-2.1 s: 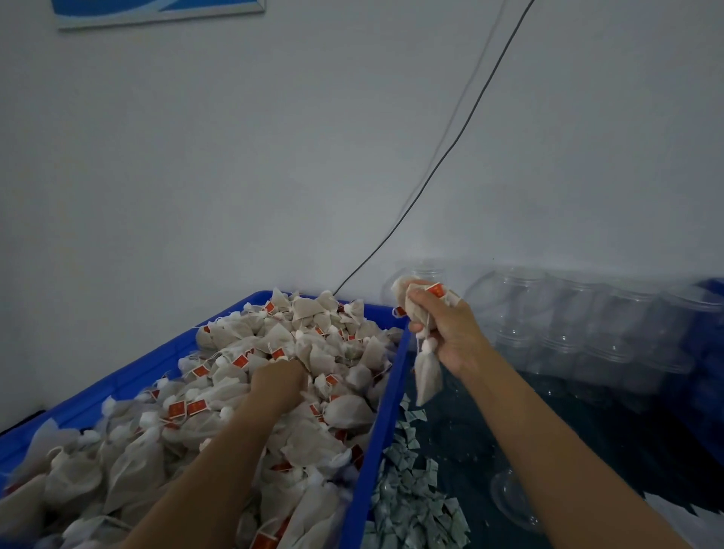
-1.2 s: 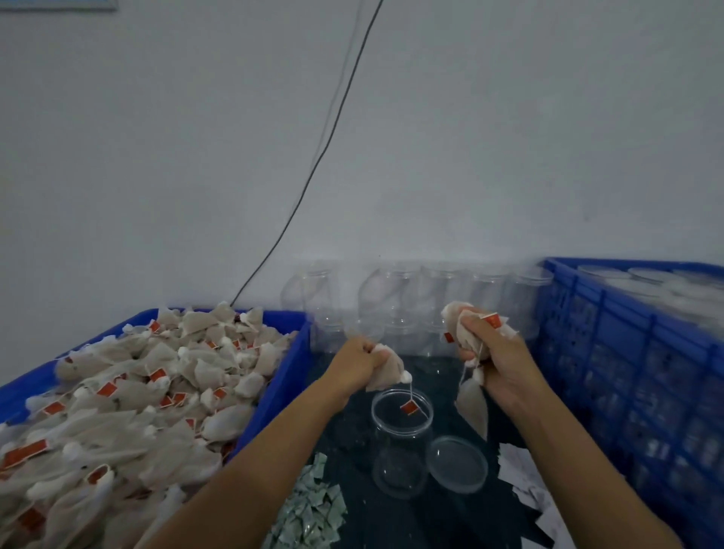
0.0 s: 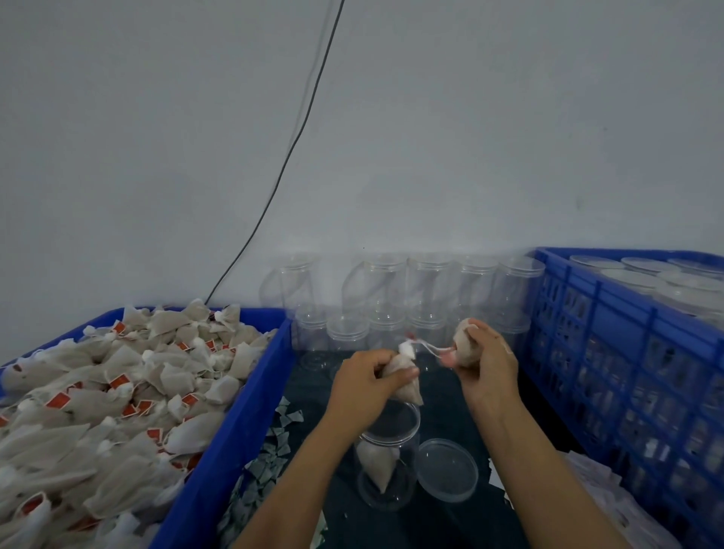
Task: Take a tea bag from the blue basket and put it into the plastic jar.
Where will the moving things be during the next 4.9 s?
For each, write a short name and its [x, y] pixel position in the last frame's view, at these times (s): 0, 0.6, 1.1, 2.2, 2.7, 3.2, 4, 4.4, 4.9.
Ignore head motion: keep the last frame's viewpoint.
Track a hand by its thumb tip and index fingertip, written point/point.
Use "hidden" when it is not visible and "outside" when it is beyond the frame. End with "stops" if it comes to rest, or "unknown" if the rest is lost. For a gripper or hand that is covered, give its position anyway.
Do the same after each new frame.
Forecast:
bunch of white tea bags: [466, 344] [452, 348] [443, 360] [453, 384] [435, 368] [394, 396] [387, 444] stops
small green desiccant packet: hidden hidden hidden hidden hidden hidden hidden [299, 464] [362, 386]
left hand: [416, 366]/[409, 377] [395, 393]/[398, 363] [394, 344]/[392, 345] [391, 371]/[385, 358] [379, 369]/[394, 368] [346, 384]/[363, 381] [301, 441]/[310, 431] [302, 462]/[297, 465] [345, 388]/[351, 397]
right hand: [462, 328]/[469, 319] [443, 328]/[446, 321] [440, 335]/[437, 335] [432, 362]/[432, 362] [434, 378]/[423, 344] [387, 398]/[386, 387] [439, 397]/[413, 382] [466, 468]/[448, 447] [457, 481]/[436, 472]

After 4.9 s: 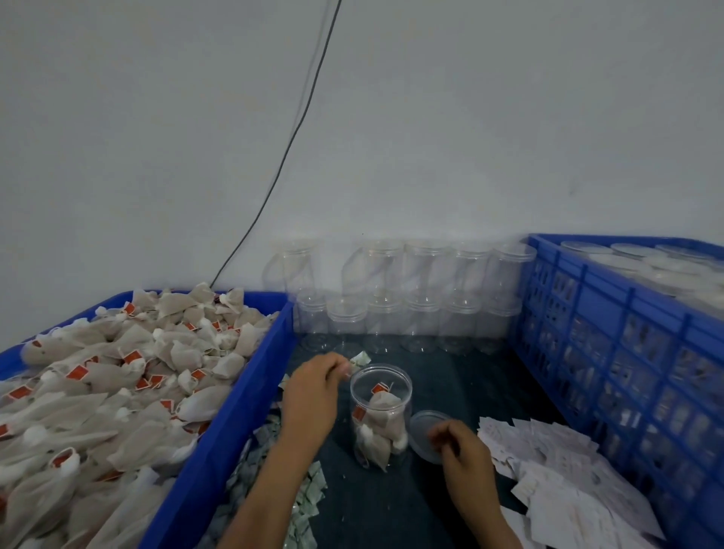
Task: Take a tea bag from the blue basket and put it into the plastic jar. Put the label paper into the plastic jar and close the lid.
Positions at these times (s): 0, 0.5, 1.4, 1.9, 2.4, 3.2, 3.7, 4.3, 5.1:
clear plastic jar: [380, 417] [380, 417] [379, 412] [380, 411] [378, 415] [380, 410] [369, 406] [384, 410] [372, 405]
clear round jar lid: [433, 436] [433, 436] [433, 436] [433, 436] [433, 436] [433, 436] [431, 400] [391, 382] [411, 391]
white label paper: hidden hidden [491, 433] [496, 407] [374, 398] [375, 414] [364, 411] [385, 426] [387, 411]
left hand: [344, 362]/[350, 370] [377, 380]/[359, 360] [400, 440]/[364, 389] [403, 449]/[366, 389] [407, 451]/[366, 388] [407, 449]/[364, 398] [398, 443]/[356, 395] [408, 450]/[370, 385] [365, 400]/[365, 381]
right hand: [447, 448]/[428, 439] [493, 435]/[483, 412] [505, 434]/[499, 424] [505, 403]/[501, 402] [369, 386]/[375, 385] [414, 466]/[443, 386] [421, 426]/[439, 350] [376, 391]/[381, 339] [412, 376]/[410, 339]

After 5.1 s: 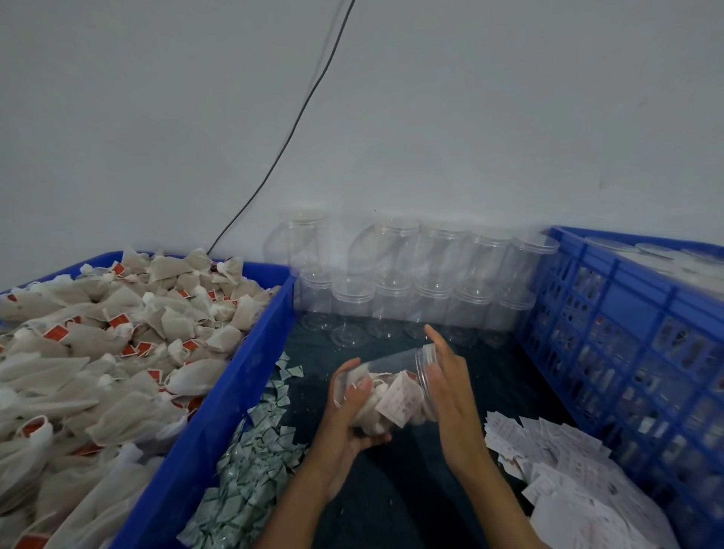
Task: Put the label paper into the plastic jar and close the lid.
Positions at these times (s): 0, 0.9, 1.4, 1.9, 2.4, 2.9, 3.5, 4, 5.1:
clear plastic jar: [385, 393] [389, 393] [390, 393] [393, 397] [390, 395] [398, 378] [561, 326] outside hidden
clear round jar lid: [430, 380] [431, 372] [429, 376] [435, 379] [434, 380] [421, 347] [583, 277] outside hidden
white label paper: [399, 400] [397, 397] [400, 399] [408, 401] [410, 404] [388, 378] [539, 314] hidden hidden
left hand: [376, 386]/[373, 365] [373, 382]/[384, 381] [372, 383]/[382, 380] [383, 388]/[380, 379] [383, 391]/[369, 371] [346, 362]/[399, 372] [529, 319]/[538, 283] outside outside
right hand: [434, 364]/[429, 324] [419, 385]/[422, 336] [421, 375]/[439, 333] [419, 376]/[430, 347] [419, 375]/[426, 347] [391, 384]/[439, 330] [537, 302]/[590, 265] outside outside

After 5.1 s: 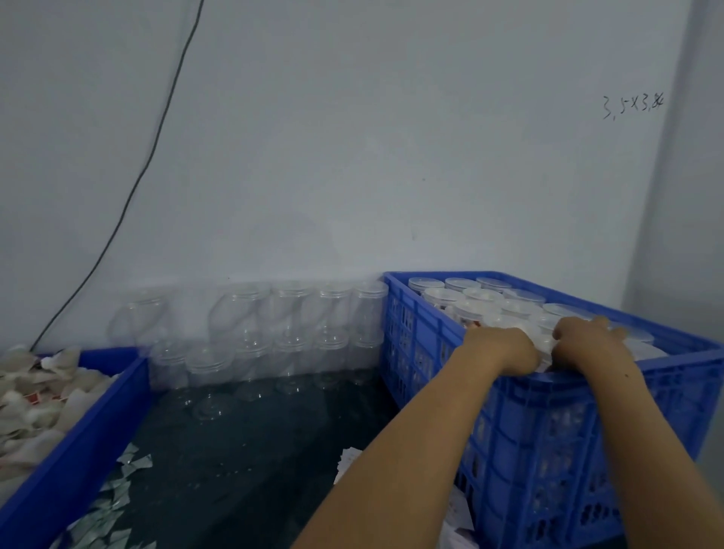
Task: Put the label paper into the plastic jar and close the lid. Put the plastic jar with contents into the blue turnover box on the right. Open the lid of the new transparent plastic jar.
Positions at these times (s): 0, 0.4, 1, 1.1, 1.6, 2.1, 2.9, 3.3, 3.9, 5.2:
clear plastic jar: [209, 384] [209, 384] [209, 384] [209, 384] [210, 384] [235, 407] [246, 458] [243, 455] [250, 471] [248, 478]
clear round jar lid: [208, 360] [208, 360] [208, 360] [208, 360] [212, 358] [247, 381] [269, 433] [265, 425] [267, 418] [271, 431]
left hand: [528, 353]/[524, 351] [419, 336]/[438, 326] [197, 403]/[186, 388] [197, 401]/[177, 380] [218, 402]/[194, 380] [258, 437]/[206, 400] [259, 504]/[242, 430] [260, 502]/[233, 437] [246, 494]/[250, 460] [242, 512]/[252, 471]
right hand: [550, 359]/[560, 338] [438, 296]/[436, 294] [249, 389]/[245, 385] [238, 390]/[230, 380] [220, 400]/[224, 381] [213, 422]/[255, 377] [245, 440]/[259, 408] [247, 440]/[298, 394] [285, 428]/[287, 405] [280, 436]/[281, 417]

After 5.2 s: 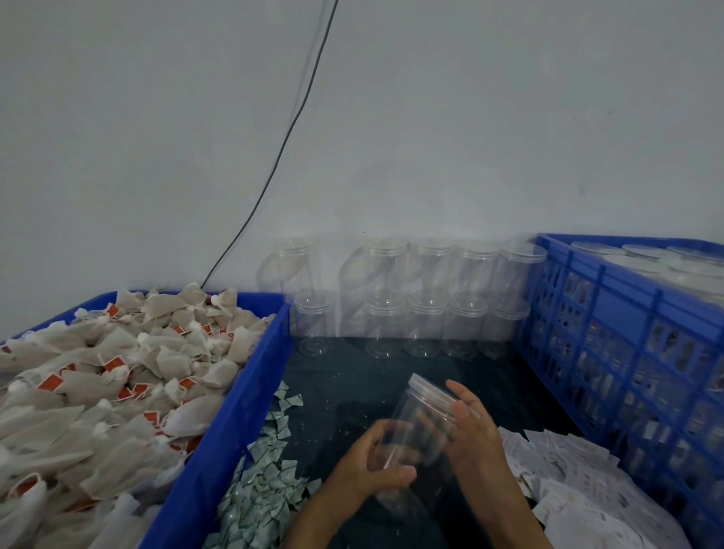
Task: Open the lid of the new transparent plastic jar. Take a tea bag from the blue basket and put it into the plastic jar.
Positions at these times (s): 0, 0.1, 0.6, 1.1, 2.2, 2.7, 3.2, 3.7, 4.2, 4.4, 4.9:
clear plastic jar: [416, 441] [417, 451] [405, 449] [392, 437] stops
clear round jar lid: [439, 397] [437, 396] [477, 387] [450, 435] [447, 452] stops
left hand: [418, 477]/[410, 433] [422, 473]/[421, 446] [392, 427]/[435, 459] [411, 485]/[382, 411] [254, 339]/[264, 325] [186, 433]/[183, 406] [171, 401]/[177, 404] [172, 362]/[164, 339] [154, 355]/[151, 358] [152, 332]/[151, 338] [140, 346]/[146, 326]
right hand: [448, 404]/[439, 383] [453, 408]/[435, 386] [502, 384]/[443, 368] [456, 402]/[456, 442] [364, 300]/[343, 314] [252, 344]/[228, 347] [182, 428]/[190, 411] [200, 342]/[197, 360] [206, 341]/[205, 362] [197, 338]/[190, 350] [196, 357]/[195, 364]

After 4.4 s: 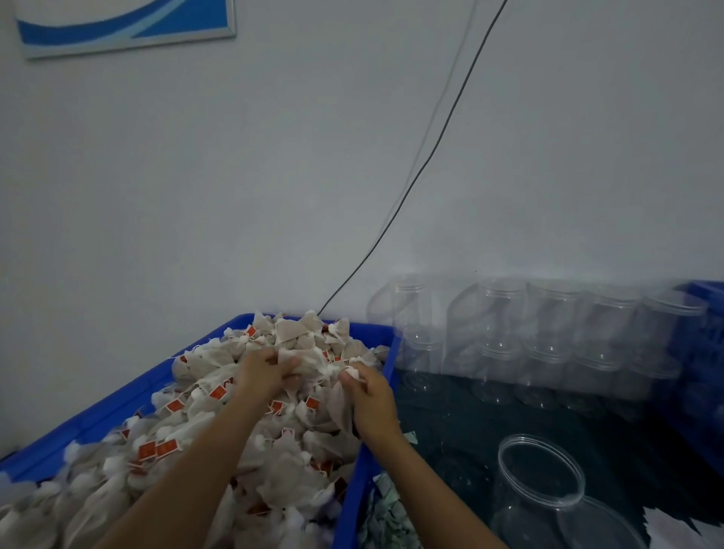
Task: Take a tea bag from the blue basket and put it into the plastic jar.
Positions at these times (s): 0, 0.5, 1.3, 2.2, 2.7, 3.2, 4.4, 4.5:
bunch of white tea bags: [342, 396] [340, 410] [340, 406] [340, 416] [340, 418] [336, 424] [631, 431] [634, 445]
white tea bag with red tag: hidden hidden hidden hidden hidden [309, 402] [554, 429] [556, 457]
left hand: [295, 357]/[294, 362] [284, 368]/[287, 350] [328, 371]/[325, 361] [321, 410]/[312, 403] [331, 401]/[330, 393] [307, 398]/[309, 387] [544, 400]/[530, 407] [550, 422]/[536, 425]
right hand: [340, 369]/[334, 379] [338, 387]/[335, 392] [335, 388]/[345, 367] [333, 390]/[338, 390] [326, 397]/[339, 381] [331, 397]/[338, 402] [602, 392]/[601, 396] [609, 406]/[606, 412]

